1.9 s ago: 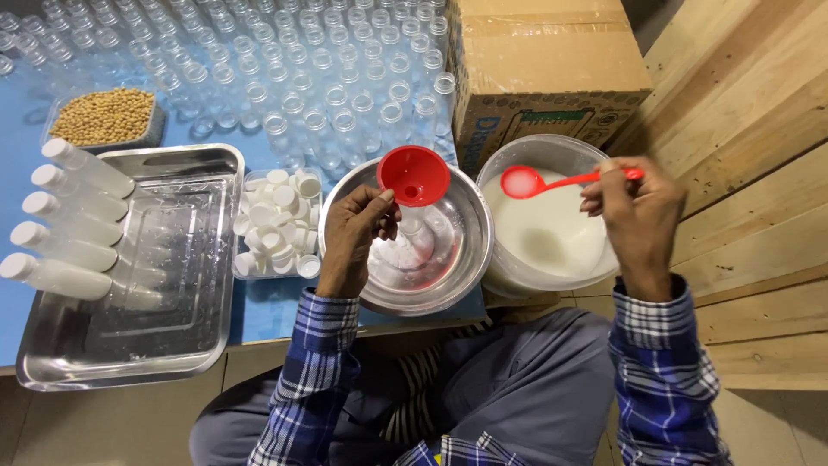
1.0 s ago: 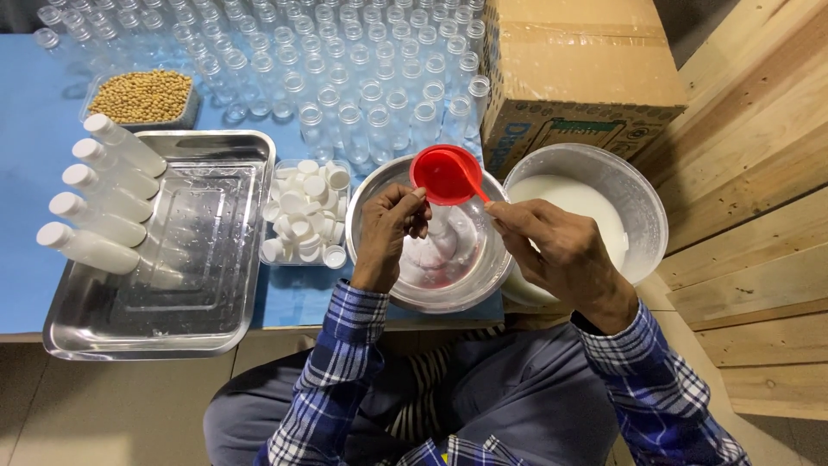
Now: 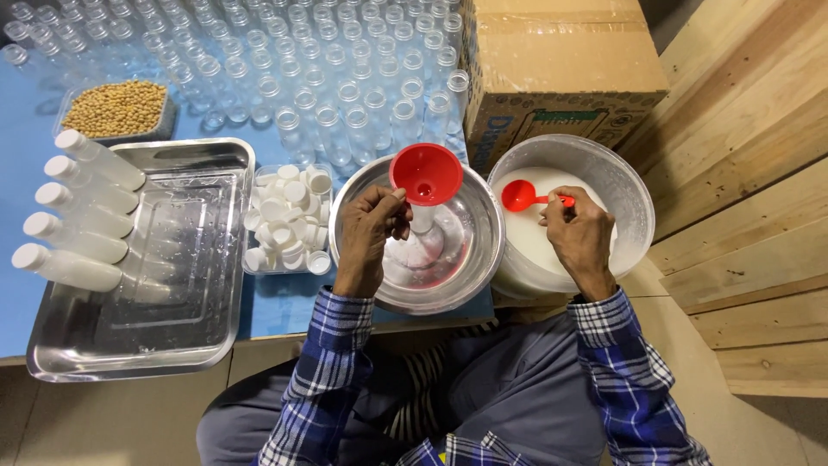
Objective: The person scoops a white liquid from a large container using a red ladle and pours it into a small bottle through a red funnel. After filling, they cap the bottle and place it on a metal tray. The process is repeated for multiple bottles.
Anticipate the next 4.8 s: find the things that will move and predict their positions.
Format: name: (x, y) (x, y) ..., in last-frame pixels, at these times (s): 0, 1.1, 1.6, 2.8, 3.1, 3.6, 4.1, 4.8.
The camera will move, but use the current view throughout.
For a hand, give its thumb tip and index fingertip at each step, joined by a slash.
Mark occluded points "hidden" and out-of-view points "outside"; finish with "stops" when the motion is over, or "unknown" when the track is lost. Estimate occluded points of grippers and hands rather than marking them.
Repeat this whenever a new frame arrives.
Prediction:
red plastic ladle: (534, 198) (563, 169) (462, 165) (538, 198) (538, 198) (539, 198) (557, 164) (450, 190)
right hand: (555, 198)/(550, 197) (615, 155)/(603, 160) (489, 180)/(484, 171) (562, 197)/(557, 195) (561, 196)/(555, 195) (567, 194)/(560, 195) (615, 146)/(599, 153) (473, 217)/(454, 207)

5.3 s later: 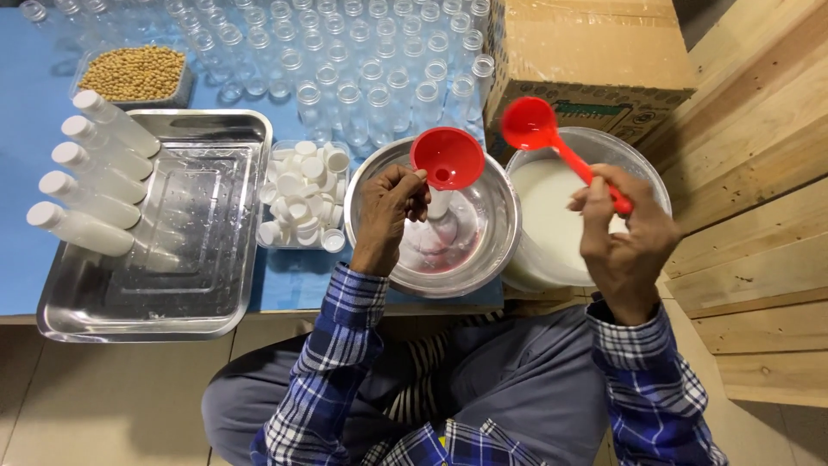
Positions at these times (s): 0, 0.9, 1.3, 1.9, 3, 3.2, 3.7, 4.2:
red plastic ladle: (561, 150) (554, 200) (553, 201) (570, 140) (568, 190) (556, 199) stops
right hand: (596, 179)/(588, 168) (579, 196)/(575, 197) (585, 195)/(577, 198) (639, 126)/(619, 132) (598, 188)/(592, 188) (580, 192)/(576, 195) stops

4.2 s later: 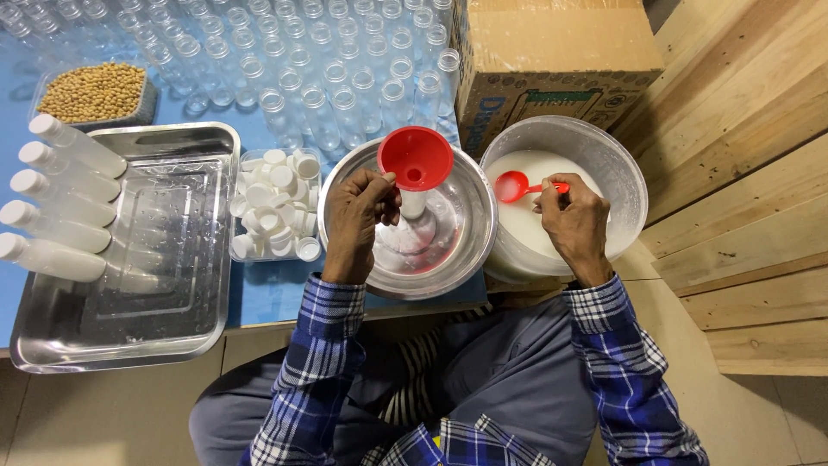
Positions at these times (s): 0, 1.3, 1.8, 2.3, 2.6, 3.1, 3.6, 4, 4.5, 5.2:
red plastic ladle: (527, 189) (446, 168) (541, 180) (530, 189) (530, 189) (547, 167) (457, 139) (448, 162) (558, 172) (541, 179)
right hand: (549, 183)/(546, 184) (468, 194)/(449, 184) (573, 173)/(566, 177) (553, 182)/(549, 185) (553, 181)/(549, 186) (595, 152)/(584, 159) (485, 152)/(478, 139) (468, 192)/(451, 175) (579, 171)/(574, 169) (555, 183)/(553, 180)

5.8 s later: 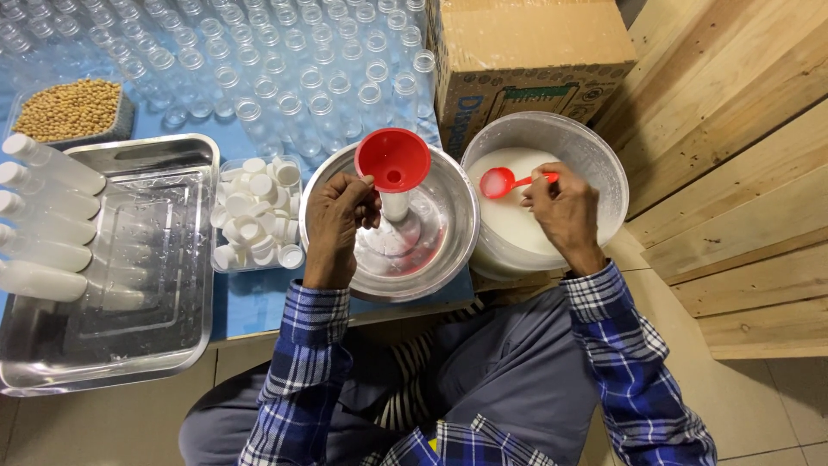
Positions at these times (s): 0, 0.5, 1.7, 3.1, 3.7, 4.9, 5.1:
red plastic ladle: (515, 183) (540, 149) (455, 139) (513, 180) (473, 130) (522, 193) (520, 189)
right hand: (539, 177)/(532, 178) (590, 121)/(581, 130) (508, 168)/(498, 154) (544, 175)/(536, 177) (529, 122)/(524, 118) (541, 180)/(540, 185) (540, 179)/(538, 184)

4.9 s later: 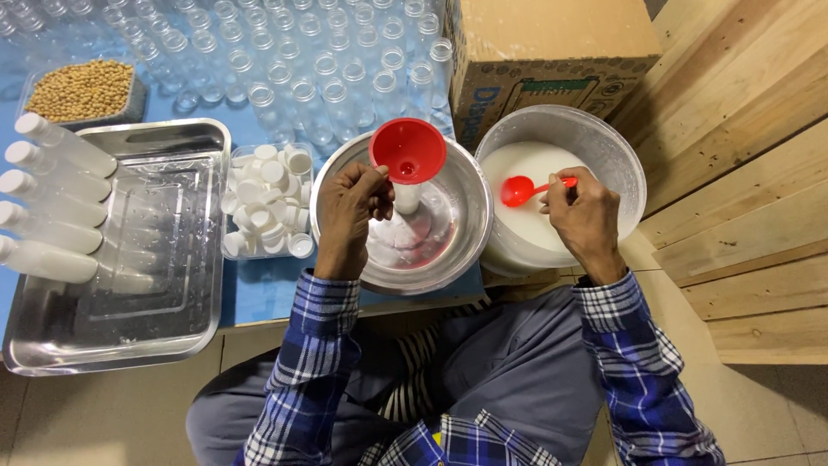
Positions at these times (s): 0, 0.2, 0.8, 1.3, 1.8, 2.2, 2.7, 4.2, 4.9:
red plastic ladle: (534, 190) (532, 186) (547, 181) (541, 141) (437, 166) (460, 145) (530, 179) (545, 126) (436, 169)
right hand: (554, 177)/(553, 183) (553, 176)/(551, 181) (576, 170)/(571, 176) (609, 123)/(591, 131) (449, 191)/(440, 177) (510, 176)/(494, 162) (557, 176)/(550, 178) (615, 111)/(596, 117) (462, 201)/(446, 185)

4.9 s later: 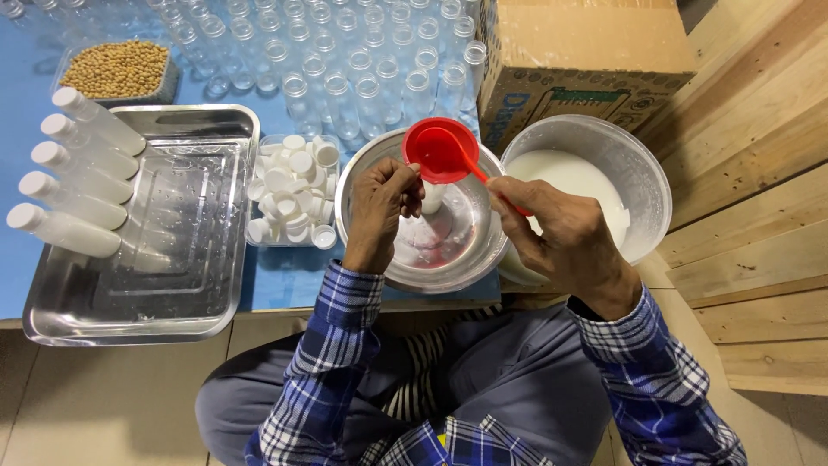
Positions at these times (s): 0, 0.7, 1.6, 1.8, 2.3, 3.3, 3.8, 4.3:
red plastic ladle: (471, 166) (562, 203) (576, 182) (587, 151) (473, 165) (558, 199) (557, 195) (591, 164)
right hand: (494, 200)/(480, 183) (582, 191)/(580, 196) (625, 169)/(611, 176) (656, 134)/(638, 142) (487, 190)/(477, 179) (578, 190)/(577, 195) (585, 185)/(578, 193) (643, 152)/(634, 154)

